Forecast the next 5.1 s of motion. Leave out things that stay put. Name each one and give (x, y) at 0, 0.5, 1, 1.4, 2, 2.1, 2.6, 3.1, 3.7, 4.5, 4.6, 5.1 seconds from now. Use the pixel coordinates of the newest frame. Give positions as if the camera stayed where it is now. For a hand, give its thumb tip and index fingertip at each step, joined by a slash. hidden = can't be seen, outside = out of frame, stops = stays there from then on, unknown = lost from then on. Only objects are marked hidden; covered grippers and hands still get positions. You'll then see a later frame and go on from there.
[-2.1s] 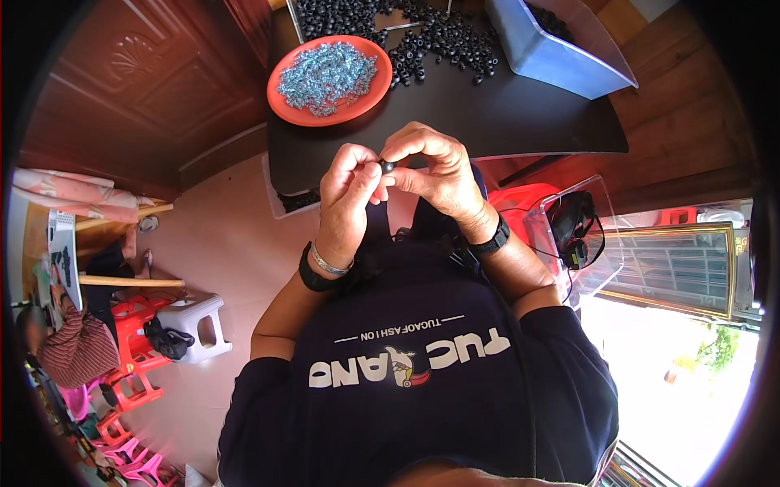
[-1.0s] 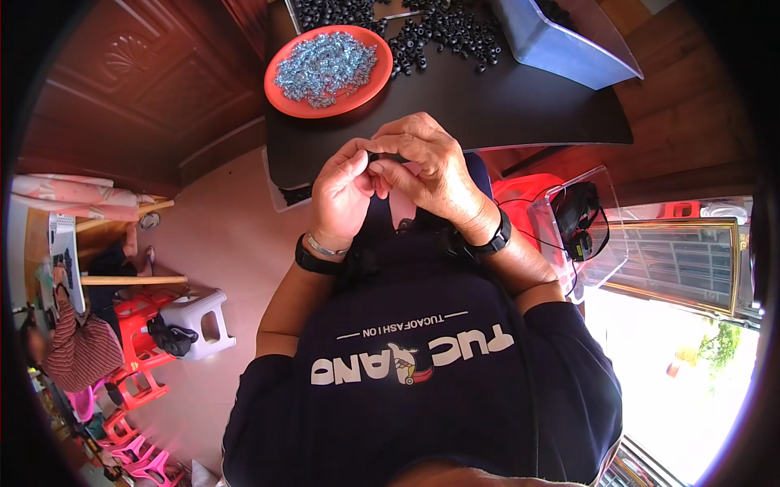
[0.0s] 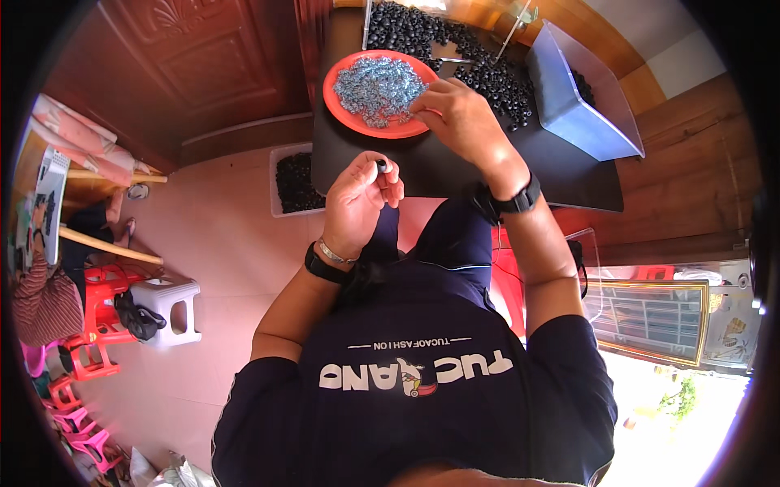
black plastic cord-lock shell: (383, 166) (382, 162) (384, 165) (383, 163) (384, 165) (383, 164) (384, 164) (405, 171) (415, 177) (413, 171) (407, 164) (405, 165)
small metal spring: hidden hidden hidden hidden hidden hidden (390, 119) (408, 158) (419, 173) hidden hidden hidden
left hand: (368, 163)/(386, 170) (367, 160)/(384, 164) (372, 160)/(385, 167) (372, 160)/(384, 166) (370, 160)/(384, 168) (370, 160)/(385, 167) (371, 161)/(387, 168) (391, 165)/(408, 171) (403, 171)/(419, 181) (403, 166)/(416, 172) (397, 162)/(409, 169) (397, 162)/(408, 167)
right hand: (423, 112)/(421, 108) (402, 115)/(401, 112) (415, 97)/(401, 93) (410, 91)/(407, 90) (415, 90)/(414, 83) (411, 105)/(405, 100) (401, 110)/(397, 107) (418, 159)/(407, 157) (428, 177)/(419, 170) (439, 172)/(442, 164) (470, 141)/(471, 135) (492, 105)/(496, 106)

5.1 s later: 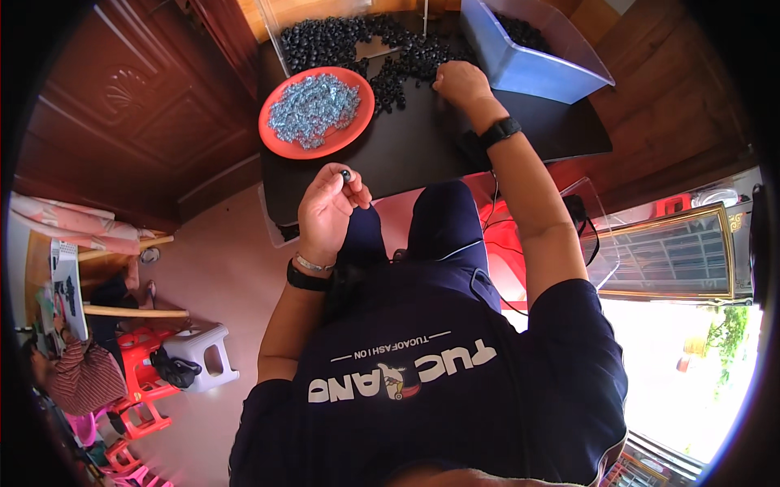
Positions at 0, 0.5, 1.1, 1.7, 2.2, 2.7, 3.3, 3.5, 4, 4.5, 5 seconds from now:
black plastic cord-lock shell: (345, 175) (362, 186) (372, 194) (373, 194) (375, 196) (378, 198) (375, 197) (375, 197) (377, 194) hidden hidden
small black plastic plunger: hidden (401, 126) (383, 180) (380, 191) (380, 194) (382, 198) (380, 198) (379, 198) (382, 195) hidden hidden
left hand: (336, 175)/(350, 176) (349, 185)/(364, 187) (362, 192)/(377, 194) (364, 191)/(376, 195) (369, 192)/(378, 195) (375, 198)/(380, 195) (377, 198)/(384, 190) (371, 197)/(380, 194) (369, 194)/(380, 191) (377, 198)/(383, 193) (365, 198)/(375, 188)
right hand: (437, 82)/(443, 82) (408, 116)/(396, 117) (392, 173)/(382, 174) (390, 185)/(381, 186) (391, 190)/(382, 190) (389, 194)/(372, 181) (386, 193)/(371, 182) (393, 186)/(371, 179) (393, 184)/(369, 178) (388, 195)/(370, 180) (504, 25)/(500, 21)

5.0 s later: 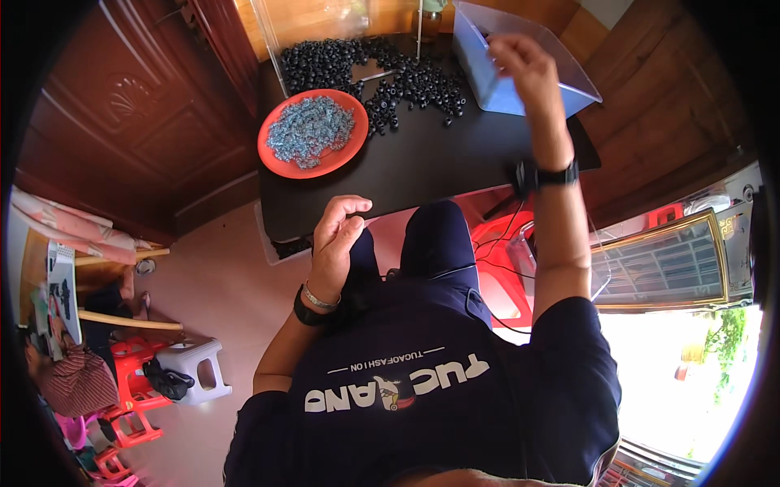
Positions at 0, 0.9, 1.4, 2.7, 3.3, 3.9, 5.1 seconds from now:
black plastic cord-lock shell: hidden hidden (385, 117) (344, 209) (288, 170) stops
left hand: (358, 217)/(368, 208) (342, 218)/(355, 217) (336, 212)/(349, 211) (331, 206)/(350, 203) (278, 174)/(291, 173) (283, 177)/(296, 175) (285, 178)/(297, 173)
right hand: (494, 49)/(491, 46) (401, 115)/(402, 110) (393, 124)/(387, 115) (349, 219)/(342, 200) (342, 133)/(339, 131) (345, 109)/(338, 104) (332, 119)/(325, 115)

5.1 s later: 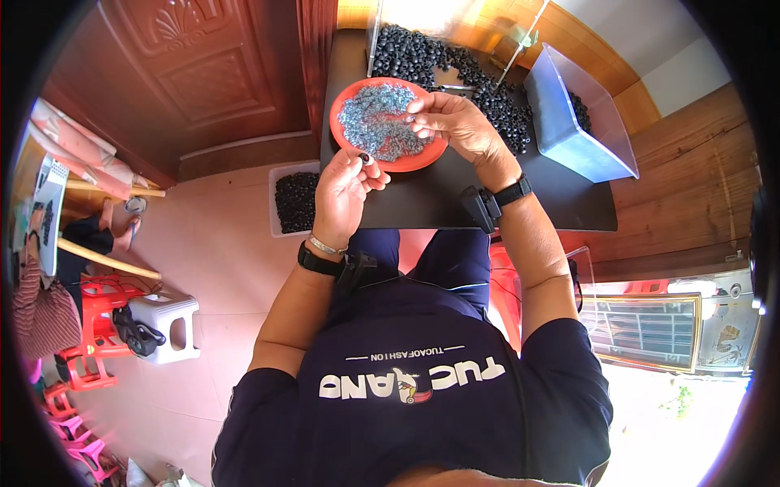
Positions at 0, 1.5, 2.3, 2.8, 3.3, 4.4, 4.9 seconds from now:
right hand: (418, 118)/(410, 110) (440, 94)/(444, 93) (443, 98)/(438, 94) (374, 159)/(375, 152) (365, 173)/(369, 164) (475, 125)/(471, 120) (478, 126)/(473, 121)

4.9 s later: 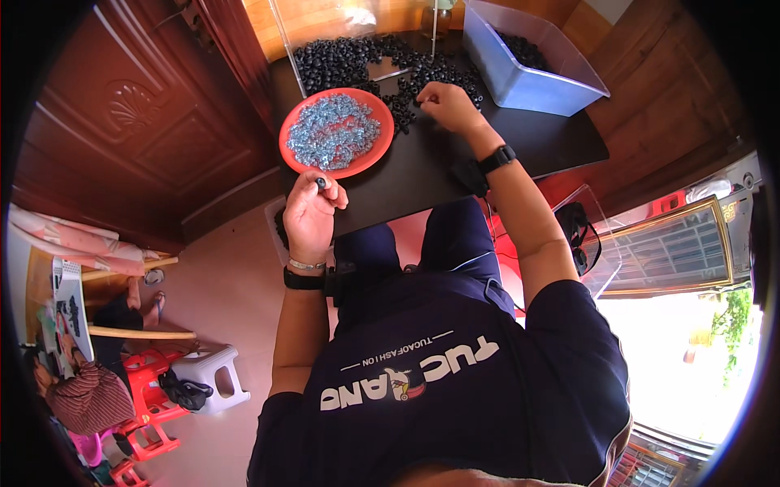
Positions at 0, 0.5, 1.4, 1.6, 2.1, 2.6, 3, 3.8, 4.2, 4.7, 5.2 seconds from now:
black plastic cord-lock shell: (321, 183) (321, 182) (401, 203) (404, 206) (401, 209) (405, 210) (407, 213) (406, 224) stops
small black plastic plunger: (417, 103) (416, 153) (429, 193) (423, 197) (417, 201) (418, 209) (412, 213) (411, 225) (407, 219) hidden hidden
left hand: (310, 184)/(323, 184) (310, 185)/(323, 183) (391, 203)/(403, 204) (395, 206)/(406, 207) (391, 208)/(402, 210) (396, 210)/(406, 210) (403, 214)/(409, 214) (398, 216)/(410, 222) (390, 208)/(408, 218) stops
right hand: (424, 103)/(419, 101) (424, 154)/(409, 142) (438, 185)/(425, 187) (435, 188)/(422, 193) (427, 194)/(415, 195) (427, 211)/(423, 202) (421, 219)/(419, 210) (418, 229)/(401, 216) (414, 225)/(407, 216) (411, 220)/(409, 216) (411, 227)/(400, 214)

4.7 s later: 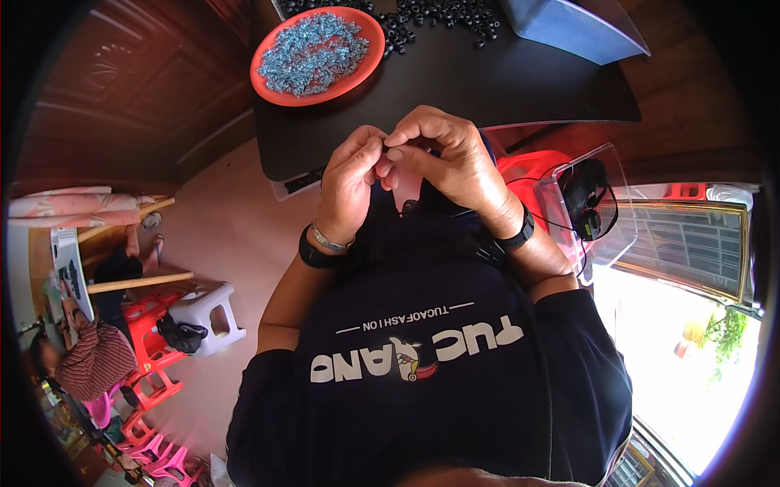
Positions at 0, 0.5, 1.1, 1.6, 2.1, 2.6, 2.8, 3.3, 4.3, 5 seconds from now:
left hand: (371, 135)/(391, 146) (374, 139)/(398, 145) (362, 136)/(404, 140) (360, 138)/(402, 144) (360, 142)/(390, 154) (366, 144)/(385, 151) (365, 143)/(384, 151) (365, 139)/(389, 144) (379, 156)/(387, 154) (373, 151)/(388, 159)
right hand: (398, 153)/(394, 149) (396, 162)/(384, 146) (386, 162)/(384, 145) (384, 165)/(384, 147) (389, 168)/(385, 148) (390, 162)/(392, 144) (389, 160)/(384, 140) (384, 162)/(374, 128) (385, 172)/(389, 146) (390, 165)/(380, 143)

